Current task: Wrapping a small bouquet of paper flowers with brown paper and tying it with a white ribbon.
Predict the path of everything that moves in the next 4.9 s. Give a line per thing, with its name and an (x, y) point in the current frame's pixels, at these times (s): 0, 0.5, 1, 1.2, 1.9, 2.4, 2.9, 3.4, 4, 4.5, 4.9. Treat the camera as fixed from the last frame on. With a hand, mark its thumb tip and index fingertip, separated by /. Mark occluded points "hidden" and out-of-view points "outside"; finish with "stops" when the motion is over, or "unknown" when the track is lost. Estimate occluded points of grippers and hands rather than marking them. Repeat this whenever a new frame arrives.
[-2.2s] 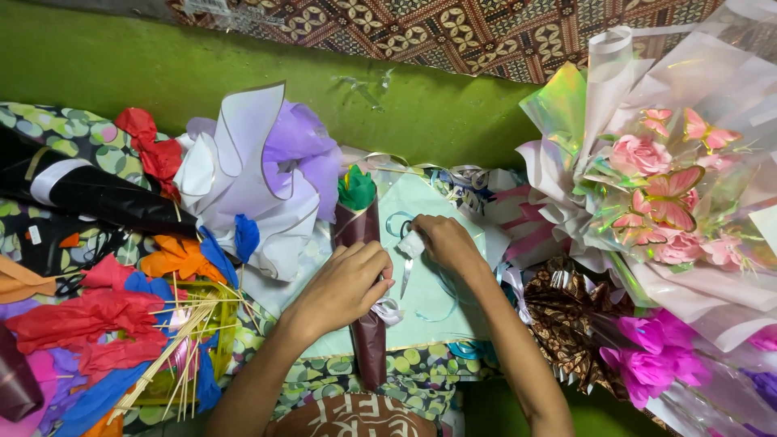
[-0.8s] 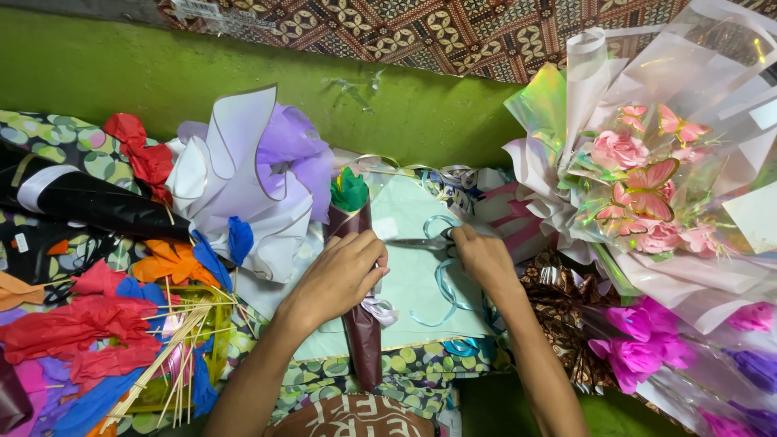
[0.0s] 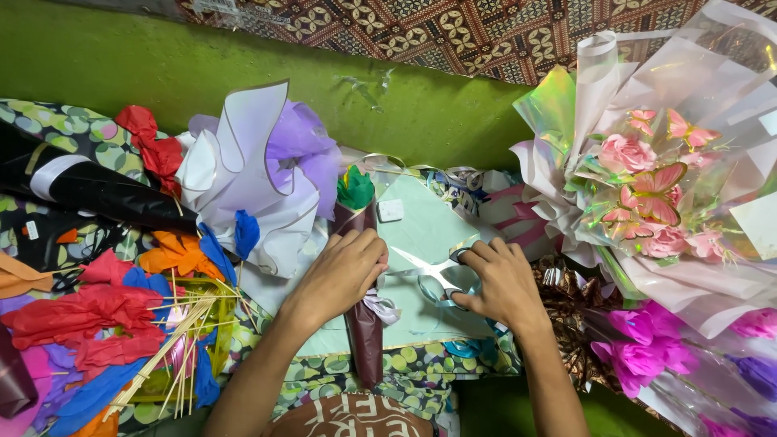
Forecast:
white ribbon bow: (379, 305) (369, 306) (371, 309) (371, 307) (353, 295) (350, 292) (358, 302) (359, 294) (357, 304) stops
black-handled scissors: (433, 269) (447, 248) (432, 237) stops
thin roll of tape: (432, 285) (406, 260) stops
light blue curled ribbon: (447, 293) (442, 277) stops
left hand: (384, 266)/(378, 267) (378, 260)/(375, 259) (375, 275)/(374, 273) (379, 277)/(379, 276) (334, 290)/(318, 270) (337, 288)/(325, 278) (364, 274)/(367, 269) (357, 333)/(343, 312) (337, 291)/(333, 292) (367, 291)/(371, 282) (369, 292)/(375, 294)
right hand: (449, 299)/(465, 268) (467, 263)/(465, 248) (446, 254)/(440, 245) (391, 289)/(389, 271) (359, 305)/(381, 264) (376, 296)/(378, 262) (367, 310)/(380, 274) (359, 312)/(388, 272) (373, 313)/(393, 272) (371, 309)/(399, 271) (384, 281)/(413, 254)

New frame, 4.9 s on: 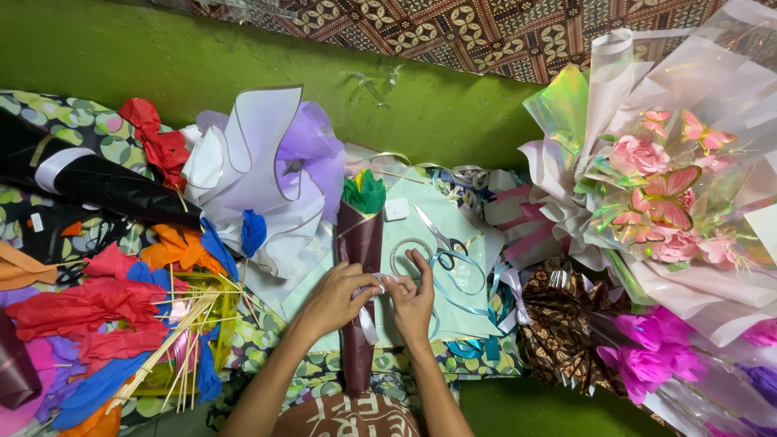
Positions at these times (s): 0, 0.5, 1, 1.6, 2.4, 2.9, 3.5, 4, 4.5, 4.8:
left hand: (372, 287)/(379, 289) (365, 267)/(367, 262) (370, 272)/(374, 268) (368, 265)/(371, 261) (373, 267)/(376, 264) (367, 280)/(355, 279) (348, 298)/(345, 294) (344, 295)/(358, 293) stops
right hand: (387, 277)/(417, 250) (383, 300)/(408, 274) (400, 281)/(415, 256) (367, 282)/(388, 254) (368, 289)/(392, 265) (370, 290)/(397, 266) (366, 292)/(398, 264) (378, 297)/(404, 265) (369, 297)/(365, 295) (364, 300)/(362, 295)

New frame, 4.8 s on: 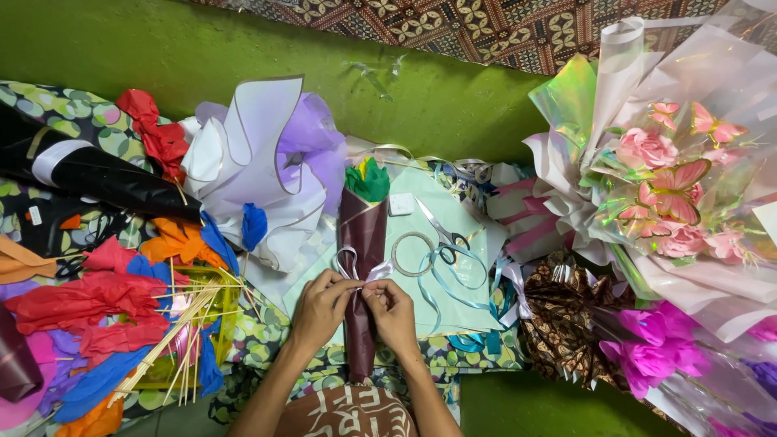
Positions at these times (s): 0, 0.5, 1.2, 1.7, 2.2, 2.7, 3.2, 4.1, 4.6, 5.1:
left hand: (347, 289)/(361, 285) (346, 289)/(359, 285) (347, 289)/(359, 284) (347, 288)/(359, 284) (346, 287)/(358, 284) (357, 293)/(360, 283) (357, 293)/(359, 281) (357, 291)/(351, 269) (358, 294)/(355, 279) (361, 289)/(339, 266)
right hand: (366, 295)/(364, 289) (362, 298)/(364, 286) (364, 296)/(366, 283) (360, 304)/(363, 289) (360, 298)/(361, 285) (360, 298)/(361, 284) (359, 298)/(357, 284) (359, 272)/(368, 252) (360, 264)/(378, 260) (374, 252)/(391, 251)

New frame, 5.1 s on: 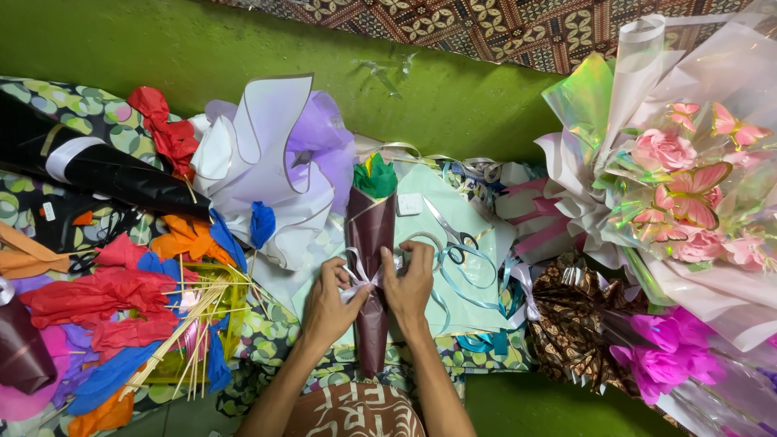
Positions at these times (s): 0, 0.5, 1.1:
small bouquet wrapped in brown paper: (370, 260) (377, 243) (409, 228)
white ribbon bow: (367, 282) (387, 282) (410, 284)
left hand: (369, 289)/(347, 265) (393, 249)/(351, 223) (421, 260)/(369, 220)
right hand: (382, 252)/(399, 252) (365, 330)/(403, 288) (380, 323)/(413, 294)

